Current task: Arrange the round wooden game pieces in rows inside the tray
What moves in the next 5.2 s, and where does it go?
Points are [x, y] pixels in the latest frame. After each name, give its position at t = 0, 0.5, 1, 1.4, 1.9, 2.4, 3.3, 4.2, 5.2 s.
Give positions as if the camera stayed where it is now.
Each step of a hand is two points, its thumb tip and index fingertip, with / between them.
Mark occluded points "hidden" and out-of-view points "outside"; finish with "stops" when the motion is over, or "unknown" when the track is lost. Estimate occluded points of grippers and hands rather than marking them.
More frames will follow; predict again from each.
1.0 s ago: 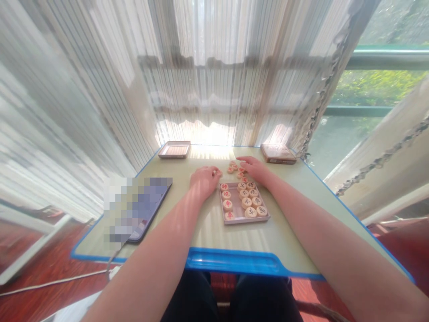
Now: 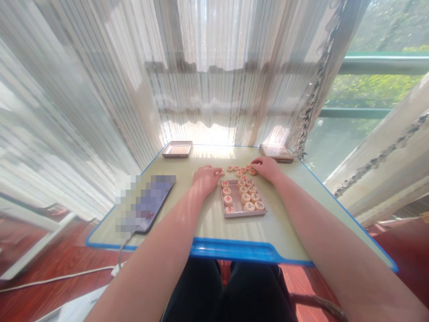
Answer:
round wooden game piece: [253, 170] [246, 164] [233, 202] [229, 210] stops
left hand: [221, 172]/[221, 170] [217, 161]/[217, 160] [206, 165]/[211, 175] [209, 181]/[211, 190] [211, 180]/[213, 190] [210, 180]/[211, 189] [222, 166]/[225, 163] [222, 170]/[225, 167] [219, 168]/[224, 170]
right hand: [254, 166]/[252, 166] [246, 163]/[245, 161] [237, 202]/[238, 202] [232, 209]/[231, 212] [231, 209]/[229, 211] [233, 207]/[229, 208] [255, 163]/[247, 168] [244, 170]/[236, 175] [248, 168]/[246, 176]

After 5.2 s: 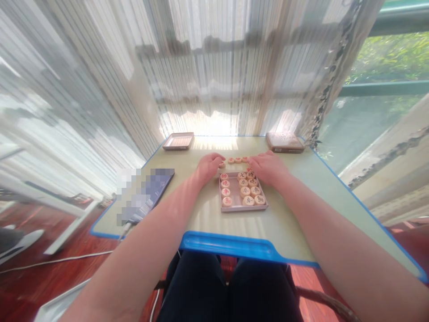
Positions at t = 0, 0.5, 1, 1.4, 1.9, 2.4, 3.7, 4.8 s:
round wooden game piece: hidden [256, 165] [237, 173] [233, 183] [234, 184] [233, 182] stops
right hand: [250, 159]/[248, 167] [255, 163]/[252, 162] [239, 174]/[236, 174] [236, 184]/[235, 186] [238, 186]/[235, 188] [238, 184]/[235, 187] [265, 159]/[258, 157] [262, 165]/[259, 160]

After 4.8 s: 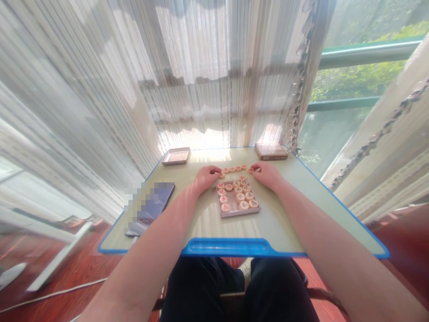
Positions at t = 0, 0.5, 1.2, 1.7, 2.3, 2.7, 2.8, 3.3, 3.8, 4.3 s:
round wooden game piece: [227, 171] [227, 171] [227, 169] [221, 167] [216, 170] [227, 170] [229, 171] [229, 174] [229, 184] [229, 183]
round wooden game piece: [232, 170] [232, 170] [232, 170] [220, 166] [223, 168] [225, 171] [226, 172] [229, 176] [229, 186] [230, 185]
left hand: [219, 175]/[222, 171] [217, 175]/[221, 172] [219, 171]/[227, 171] [221, 166]/[225, 173] [218, 169]/[219, 168] [232, 175]/[230, 167] [234, 177]/[232, 169] [231, 176]/[230, 172] [219, 169]/[220, 170] [222, 171]/[223, 171]
right hand: [254, 171]/[251, 167] [252, 170]/[250, 163] [248, 169]/[247, 170] [248, 171]/[247, 171] [250, 168]/[246, 169] [235, 174]/[231, 171] [234, 175]/[230, 173] [232, 178]/[229, 174] [229, 185]/[229, 182] [230, 186]/[229, 183]

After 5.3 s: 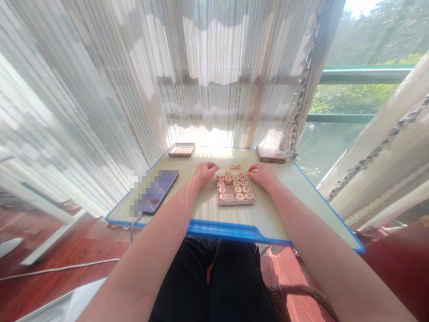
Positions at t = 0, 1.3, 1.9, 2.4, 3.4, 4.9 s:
right hand: [250, 173]/[249, 172] [248, 172]/[249, 170] [229, 189]/[230, 189] stops

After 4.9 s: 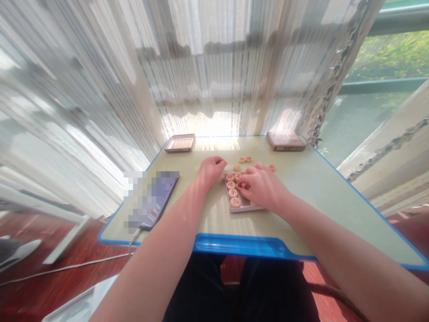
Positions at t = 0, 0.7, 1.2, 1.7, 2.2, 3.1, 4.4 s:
round wooden game piece: [237, 167] [237, 167] [237, 167] [232, 166] [221, 165] [221, 163] [238, 169]
round wooden game piece: [271, 167] [269, 167] [268, 166] [266, 165] [260, 166] [268, 168] [248, 171]
left hand: [224, 162]/[225, 166] [225, 162]/[226, 164] [226, 168]/[233, 167] [226, 167]/[234, 167] [224, 165]/[222, 165] [217, 165]/[224, 163] [241, 170]/[240, 166]
right hand: [240, 186]/[240, 188] [247, 177]/[243, 176] [271, 168]/[265, 165] [261, 166]/[257, 163] [263, 161]/[261, 167] [264, 169]/[264, 169] [246, 176]/[246, 168]

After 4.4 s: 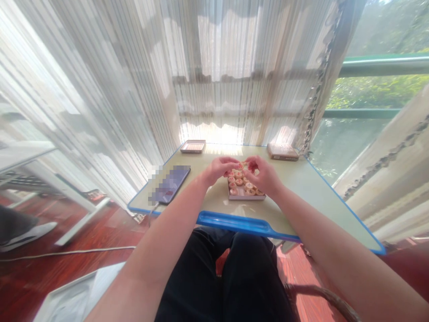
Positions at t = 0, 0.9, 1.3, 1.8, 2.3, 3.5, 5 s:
round wooden game piece: [238, 165] [233, 173] [236, 176] [237, 177] [238, 182] stops
round wooden game piece: [245, 166] [239, 178] stops
left hand: [240, 166]/[240, 165] [232, 170]/[235, 173] [235, 175]/[237, 178] [235, 177]/[238, 181] [227, 168]/[232, 172] stops
right hand: [244, 171]/[244, 166] [239, 180]/[241, 178] [238, 181]/[240, 182] [240, 181]/[241, 182] [239, 181]/[240, 181] [241, 188]/[242, 194] [262, 173]/[261, 171]

